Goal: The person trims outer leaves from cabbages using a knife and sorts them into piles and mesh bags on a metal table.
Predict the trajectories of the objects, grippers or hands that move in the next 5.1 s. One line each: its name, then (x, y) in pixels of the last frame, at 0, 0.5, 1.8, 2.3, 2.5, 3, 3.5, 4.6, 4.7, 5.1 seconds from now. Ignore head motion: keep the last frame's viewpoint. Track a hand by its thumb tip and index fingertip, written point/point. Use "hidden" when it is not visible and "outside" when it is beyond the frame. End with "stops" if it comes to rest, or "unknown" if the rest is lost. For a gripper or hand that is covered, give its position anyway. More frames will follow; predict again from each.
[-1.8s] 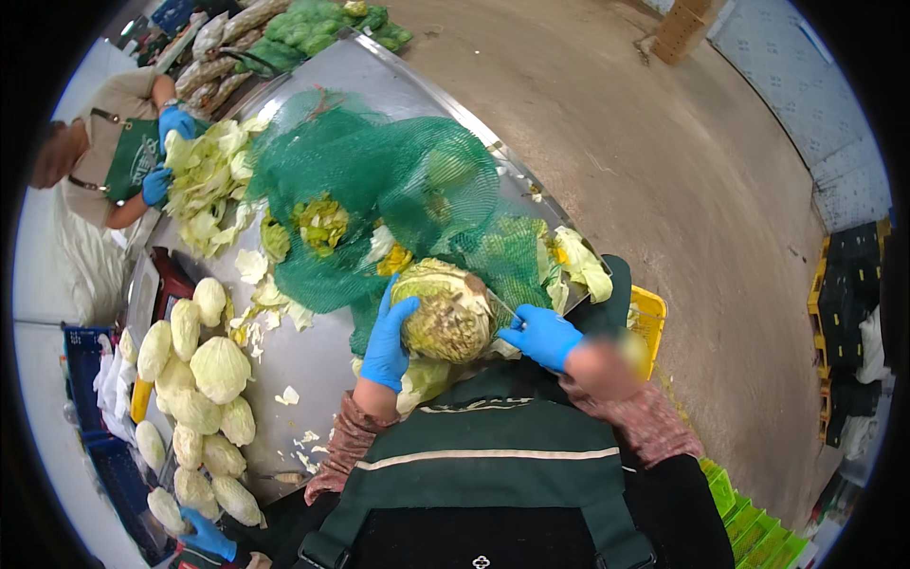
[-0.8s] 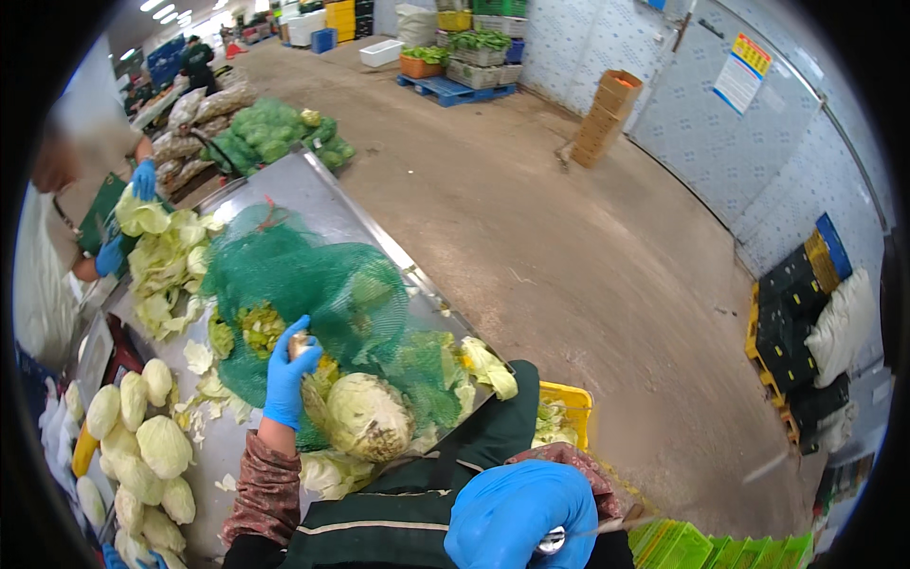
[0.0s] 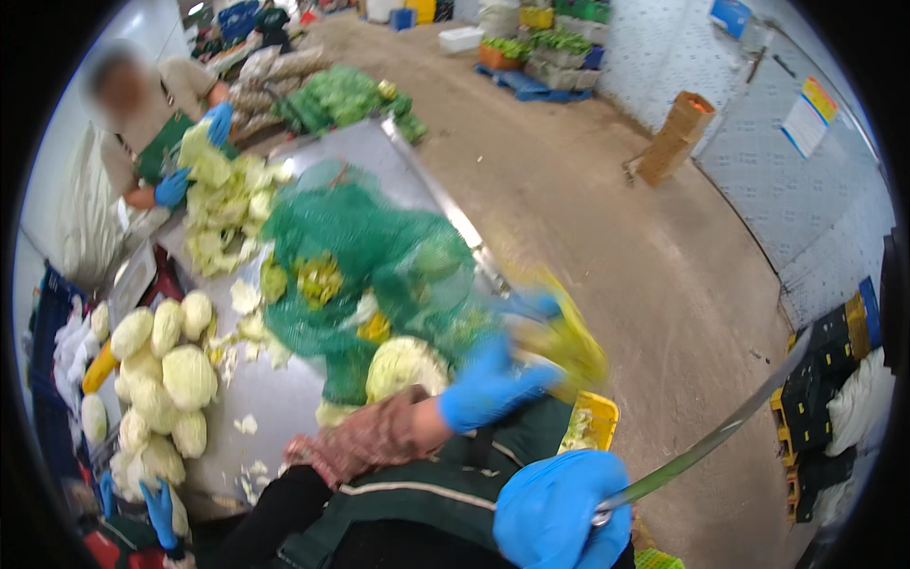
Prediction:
cabbage head: (407, 374) (407, 374) (408, 400) (410, 403) (411, 402) (401, 379) (399, 378) (419, 379) (415, 382) (419, 389)
knife: (704, 444) (453, 355) (454, 356) (465, 356) (456, 357) (456, 355) (426, 377) (483, 359) (464, 367) (502, 326)
left hand: (530, 388)/(538, 323) (402, 393)/(357, 365) (401, 389)/(395, 359) (345, 352)/(327, 339) (399, 405)/(392, 354) (386, 355)/(372, 349) (390, 367)/(372, 360) (403, 403)/(399, 353) (405, 405)/(404, 354) (417, 401)/(404, 357)
right hand: (603, 556)/(567, 539) (464, 379)/(469, 356) (440, 386)/(449, 370) (449, 378)/(451, 380) (442, 382)/(446, 385) (463, 376)/(463, 368) (439, 394)/(440, 366) (456, 377)/(470, 354) (453, 382)/(462, 357) (481, 346)/(495, 344)

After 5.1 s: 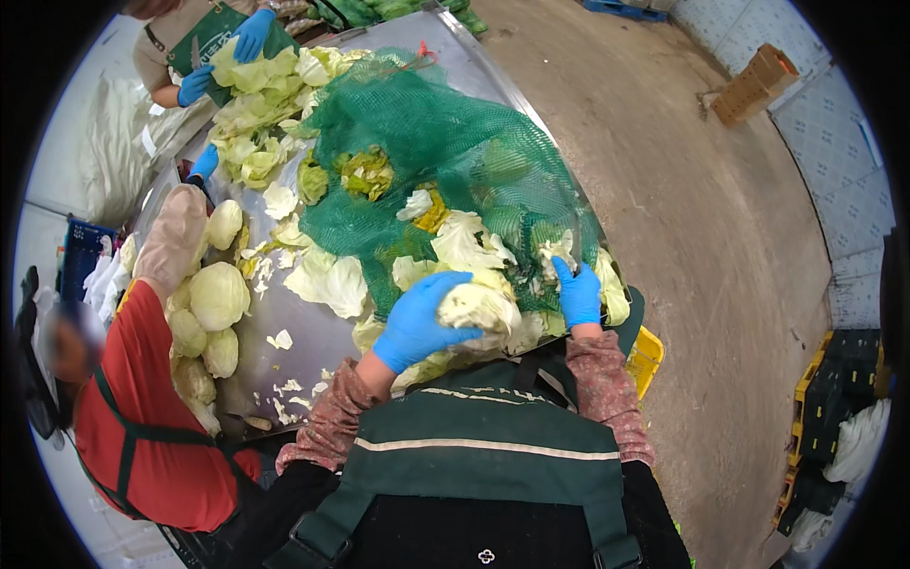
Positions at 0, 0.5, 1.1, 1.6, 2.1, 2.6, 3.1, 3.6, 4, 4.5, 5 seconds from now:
cabbage head: (478, 313) (479, 302) (470, 299) (465, 300) (475, 297) (480, 295) (485, 293) (474, 329) (455, 299) (470, 301) (475, 299)
knife: (574, 245) (515, 264) (511, 267) (551, 265) (494, 290) (519, 260) (545, 261) (531, 268) (548, 257) (490, 293) (514, 243)
left hand: (474, 326)/(463, 272) (476, 303)/(459, 264) (462, 292)/(441, 272) (443, 291)/(443, 277) (466, 290)/(459, 277) (470, 289)/(463, 277) (466, 313)/(454, 271) (478, 354)/(465, 297) (416, 279)/(427, 278) (446, 280)/(444, 274) (454, 280)/(443, 272)
right hand: (550, 265)/(564, 263) (497, 267)/(508, 256) (501, 267)/(514, 256) (527, 276)/(554, 253) (501, 309)/(516, 271) (524, 276)/(529, 256) (541, 272)/(536, 277) (521, 288)/(526, 278) (510, 296)/(557, 249) (494, 308)/(513, 262) (511, 260)/(520, 238)

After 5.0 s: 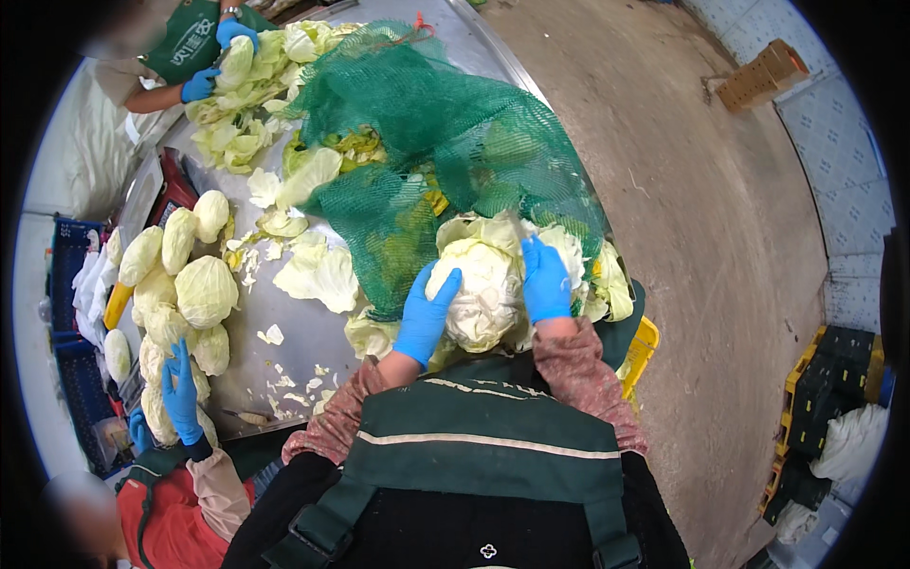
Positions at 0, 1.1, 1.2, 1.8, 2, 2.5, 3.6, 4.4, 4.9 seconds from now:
cabbage head: (476, 293) (467, 305) (465, 303) (479, 313) (468, 325) (481, 319) (467, 275) (464, 278) (479, 303)
knife: (519, 235) (547, 268) (534, 278) (548, 298) (579, 305) (579, 284) hidden (492, 277) (540, 259)
left hand: (455, 275)/(442, 263) (450, 311)/(450, 264) (445, 307)/(443, 262) (474, 348)/(463, 290) (457, 360)/(446, 312) (466, 368)/(436, 304) (440, 265)/(450, 255) (455, 269)/(445, 262) (449, 302)/(447, 276)
right hand: (516, 253)/(525, 230) (516, 293)/(526, 251) (509, 304)/(521, 255) (526, 315)/(526, 303) (543, 323)/(541, 301) (556, 302)/(568, 300) (567, 271)/(575, 254) (496, 284)/(515, 248) (531, 267)/(544, 257)

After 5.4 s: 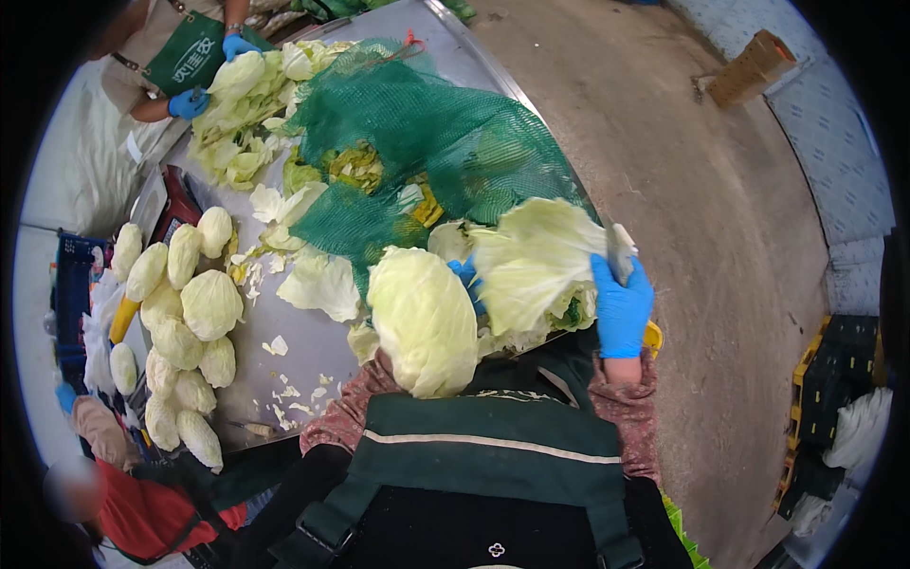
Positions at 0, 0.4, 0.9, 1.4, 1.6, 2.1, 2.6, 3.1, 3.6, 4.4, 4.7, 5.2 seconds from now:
cabbage head: (422, 321) (402, 318) (418, 255) (449, 268) (428, 268) (460, 279) (415, 272) (434, 273) (390, 358) (422, 343) (417, 351) (427, 354)
knife: (616, 253) (608, 264) (597, 278) (608, 271) (586, 273) (572, 270) (526, 299) (526, 312) (537, 361) (555, 445) (713, 401) (658, 309)
left hand: (415, 271)/(457, 247) (376, 281)/(410, 256) (377, 265)/(423, 241) (387, 272)/(435, 248) (372, 276)/(419, 247) (424, 296)/(436, 273) (384, 283)/(429, 260) (362, 289)/(420, 253) (350, 273)/(383, 284) (384, 269)/(428, 294) (362, 279)/(416, 294) (358, 241)/(468, 221)
right hand: (591, 258)/(609, 245) (454, 364)/(447, 292) (564, 303)/(575, 276) (568, 275)/(576, 263) (558, 295)/(590, 254) (544, 280)/(548, 272) (483, 335)/(509, 267) (482, 339)/(500, 267) (484, 433)/(480, 350) (522, 389)/(510, 352) (665, 361)/(661, 335) (542, 311)/(528, 286)

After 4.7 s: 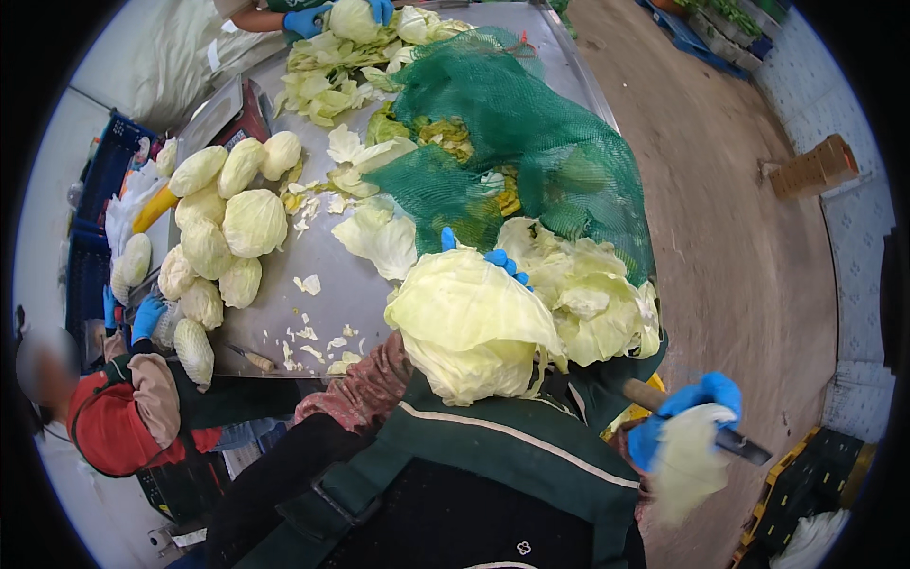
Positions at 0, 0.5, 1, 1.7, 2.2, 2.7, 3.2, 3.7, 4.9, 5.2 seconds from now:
cabbage head: (471, 326) (490, 328) (491, 326) (489, 316) (533, 256) (472, 283) (247, 234) (186, 213) (203, 207) (203, 207)
knife: (728, 440) (707, 344) (666, 244) (633, 286) (610, 295) (580, 308) (552, 296) (541, 282) hidden hidden
green mesh bag: (515, 142) (515, 142) (515, 142) (515, 142) (515, 142) (515, 142) (515, 142) (515, 142) (498, 161) (466, 164)
left hand: (437, 241)/(489, 271) (463, 200)/(563, 220) (489, 187)/(576, 204) (457, 216)/(547, 257) (466, 226)/(501, 223) (435, 272)/(461, 259) (218, 246)/(227, 229) (216, 212)/(184, 186) (399, 148)/(398, 120) (358, 161)/(348, 140)
right hand: (698, 393)/(698, 371) (621, 314)/(622, 287) (615, 265)/(649, 204) (608, 313)/(631, 260) (576, 302)/(581, 286) (554, 320)/(544, 307) (538, 316)/(525, 321) (526, 305)/(512, 303) (626, 253)/(653, 209) (578, 189)/(601, 138)

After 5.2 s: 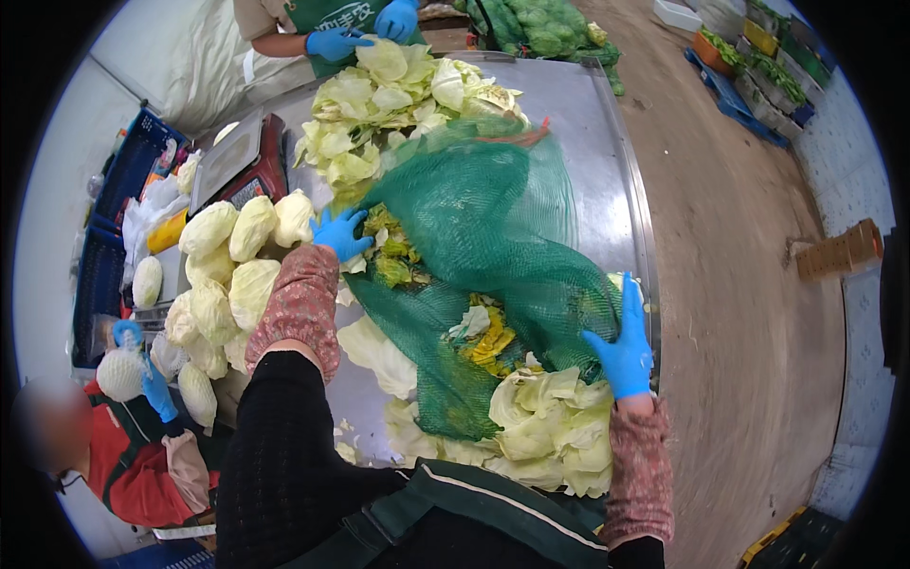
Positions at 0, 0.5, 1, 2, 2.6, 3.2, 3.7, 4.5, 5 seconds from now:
green mesh bag: (483, 263) (483, 328) (501, 317) (543, 351) (528, 423) (604, 532) (566, 537) (578, 551) hidden
bunch of loose cabbage leaves: (552, 427) (579, 434) (567, 424) (585, 401) (571, 449) (634, 498) (602, 473) stops
left hand: (370, 244)/(363, 215) (442, 428)/(445, 412) (404, 285)/(424, 250) (552, 439)/(553, 442) (459, 449)/(466, 445) (614, 508)/(623, 514) (543, 549)/(544, 563) (543, 563)/(585, 551) outside
right hand: (592, 332)/(629, 279) (646, 346)/(648, 336) (679, 314)/(658, 280) (621, 411)/(624, 398) (630, 454)/(635, 440) (625, 563)/(635, 555) (585, 556)/(585, 550) outside (607, 542)/(604, 538)

